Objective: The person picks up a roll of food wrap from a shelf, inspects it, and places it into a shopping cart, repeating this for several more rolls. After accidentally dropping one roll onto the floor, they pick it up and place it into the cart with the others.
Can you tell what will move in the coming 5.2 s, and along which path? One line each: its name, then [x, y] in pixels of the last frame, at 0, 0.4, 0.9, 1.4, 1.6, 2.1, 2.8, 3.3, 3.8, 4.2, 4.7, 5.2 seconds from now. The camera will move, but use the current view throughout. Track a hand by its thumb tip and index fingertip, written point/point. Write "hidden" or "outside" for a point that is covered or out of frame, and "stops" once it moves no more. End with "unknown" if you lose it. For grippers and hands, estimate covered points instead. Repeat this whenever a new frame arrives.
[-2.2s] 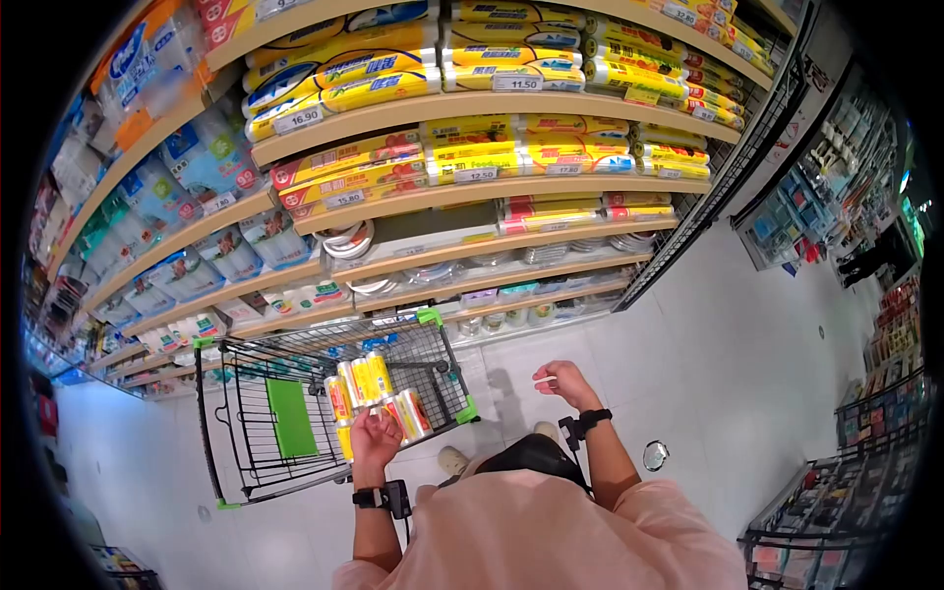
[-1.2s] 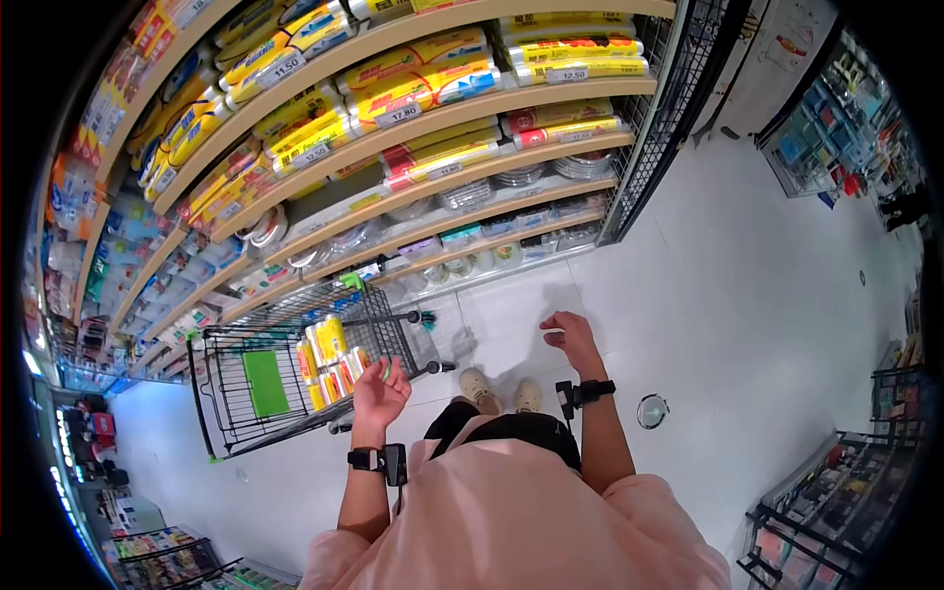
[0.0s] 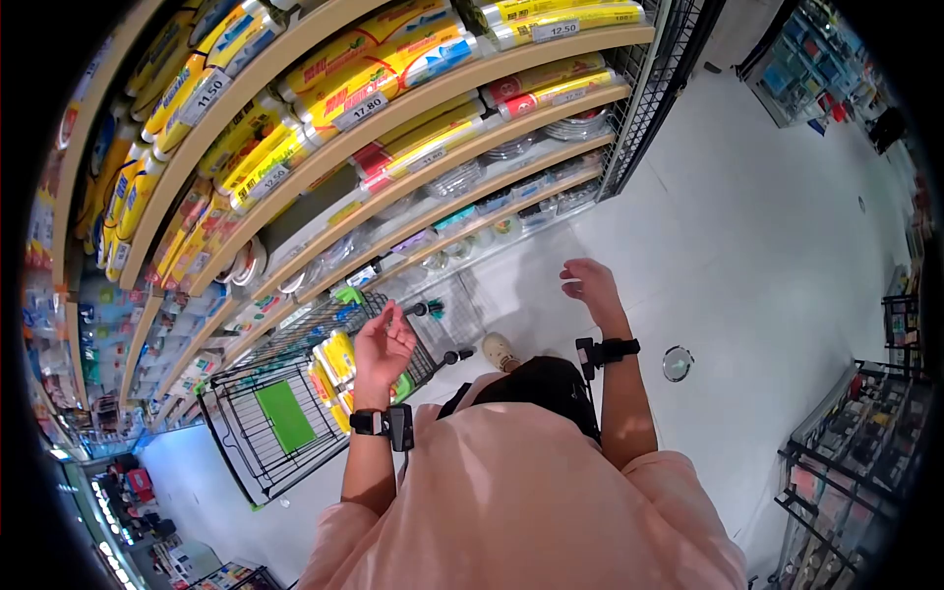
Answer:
yellow food wrap roll with red end: [419, 145] [419, 145] [419, 145] [419, 145] [416, 143] [419, 143] [427, 234] [403, 256] [437, 256] [518, 262] [463, 259] [433, 269]
left hand: [382, 316]/[390, 303] [373, 276]/[384, 267] [376, 213]/[389, 207] [373, 152]/[374, 147] [377, 143]/[382, 139] [365, 163]/[365, 162] [336, 252]/[332, 235] [304, 305]/[309, 298] [340, 319]/[329, 300] [518, 325]/[476, 282] [387, 318]/[371, 308] [337, 355]/[352, 359]
right hand: [576, 267]/[567, 265] [550, 238]/[545, 236] [531, 183]/[527, 183] [479, 112]/[486, 99] [467, 105]/[476, 114] [474, 109]/[493, 93] [504, 186]/[498, 182] [462, 214]/[458, 196] [519, 199]/[511, 195] [550, 221]/[540, 234] [559, 197]/[546, 212] [521, 205]/[501, 181]

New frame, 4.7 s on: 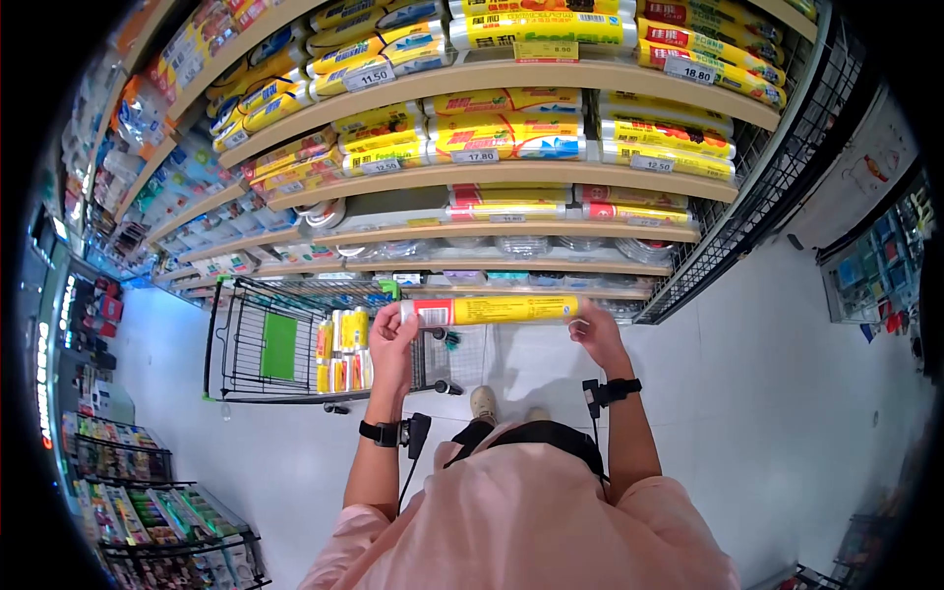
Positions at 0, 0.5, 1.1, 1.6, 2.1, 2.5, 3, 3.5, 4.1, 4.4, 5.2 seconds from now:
yellow food wrap roll with red end: [493, 310] [465, 304] [424, 374] [405, 369] [380, 367] [399, 361] [409, 343] stops
yellow food wrap roll with red end: hidden [515, 353] [515, 353] [515, 353] [515, 353] [515, 353] [515, 353] [515, 353] [529, 355] [522, 355] [425, 329]
left hand: [413, 317]/[406, 305] [363, 322]/[372, 331] [377, 398]/[372, 405] [365, 407]/[369, 412] [360, 389]/[364, 396] [386, 386]/[376, 376] [409, 359]/[405, 353] [406, 350]/[398, 343] [391, 366]/[387, 363] [407, 348]/[392, 344] [384, 349]/[388, 347]
right hand: [586, 300]/[572, 307] [550, 292]/[547, 267] [543, 330]/[541, 328] [564, 338]/[560, 339] [563, 370]/[564, 371] [549, 391]/[551, 392] [522, 376]/[524, 379] [511, 377]/[512, 372] [517, 384]/[518, 377] [514, 377]/[516, 373] [435, 368]/[435, 350]

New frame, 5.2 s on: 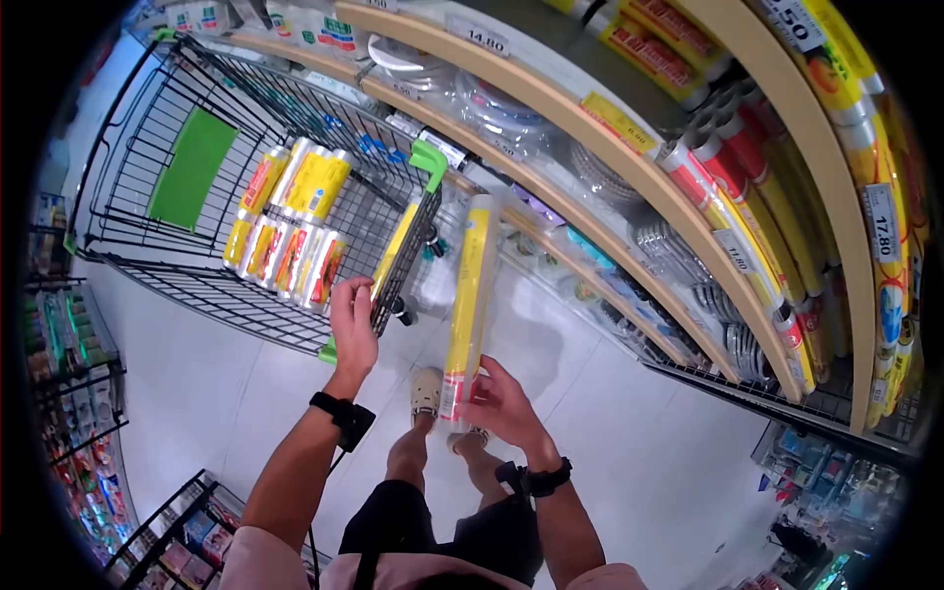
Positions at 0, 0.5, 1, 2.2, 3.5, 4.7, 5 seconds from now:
yellow food wrap roll with red end: [469, 307] [377, 257] [380, 250] hidden hidden hidden hidden
yellow food wrap roll with red end: hidden [753, 212] [753, 212] [778, 247] [793, 484] [730, 487] [708, 483]
left hand: [362, 289]/[369, 285] [365, 296]/[360, 275] [382, 287]/[376, 259] [763, 169]/[751, 139] [819, 547]/[794, 526] outside/[664, 528] [541, 574]/[557, 482]
right hand: [459, 408]/[464, 355] [372, 356]/[375, 339] [528, 379]/[525, 370] [799, 329]/[816, 319] [829, 475]/[822, 456] [789, 475]/[783, 444] [785, 492]/[784, 450]

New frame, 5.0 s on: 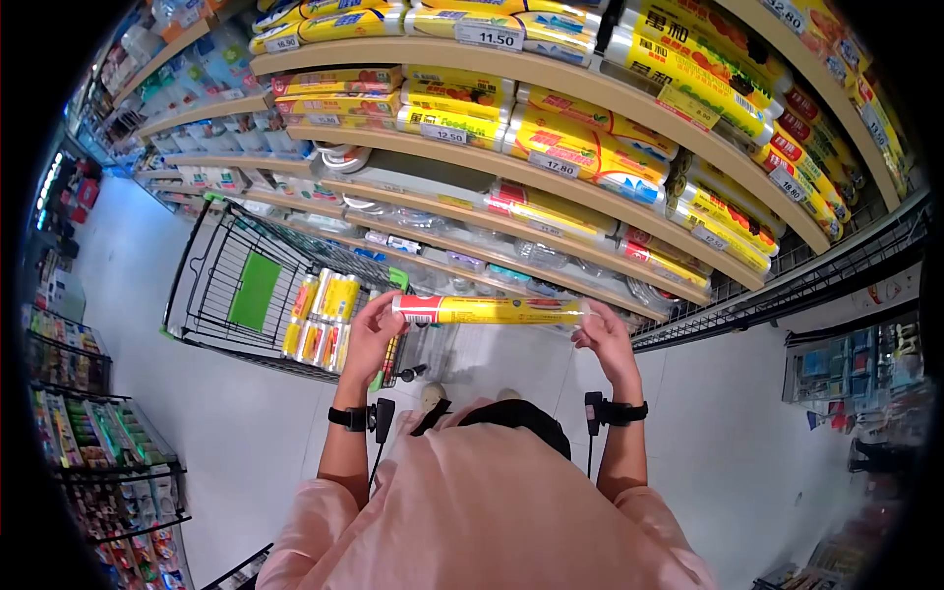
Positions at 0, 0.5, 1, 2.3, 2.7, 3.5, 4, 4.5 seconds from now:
black and green shopping cart: [291, 299] [291, 299] [291, 299] [291, 299] [291, 299] [298, 306] [304, 307] [321, 328]
yellow food wrap roll with red end: [491, 311] [461, 310] [427, 319] [383, 329] stops
left hand: [400, 315]/[399, 292] [340, 321]/[338, 294] [300, 331]/[304, 323] [346, 342]/[349, 343] [321, 324]/[329, 323] [386, 379]/[385, 361] [400, 388]/[390, 376] [411, 434]/[415, 411]
right hand: [585, 317]/[582, 301] [513, 323]/[515, 304] [448, 312]/[454, 300] [477, 337]/[478, 334] [474, 332]/[474, 327] [520, 377]/[516, 373] [627, 465]/[622, 459] [659, 504]/[654, 498]

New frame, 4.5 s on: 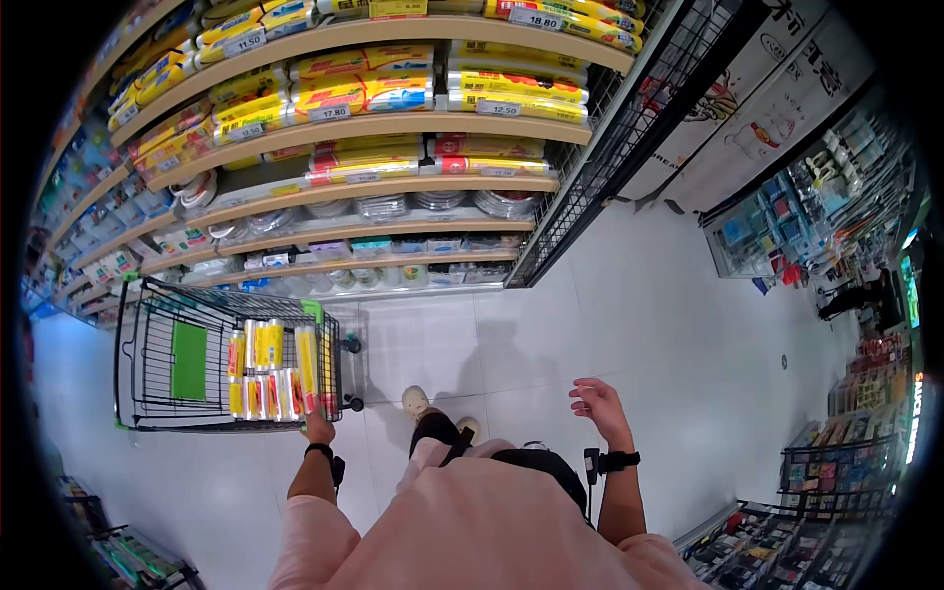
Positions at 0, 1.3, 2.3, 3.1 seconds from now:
black and green shopping cart: [229, 361] [276, 354] [296, 358] [296, 358]
left hand: [322, 421]/[318, 397] [397, 385]/[392, 383] [441, 309]/[439, 305] [439, 262]/[442, 252]
right hand: [582, 388]/[576, 384] [582, 336]/[576, 334] [540, 273]/[536, 275] [522, 264]/[520, 267]

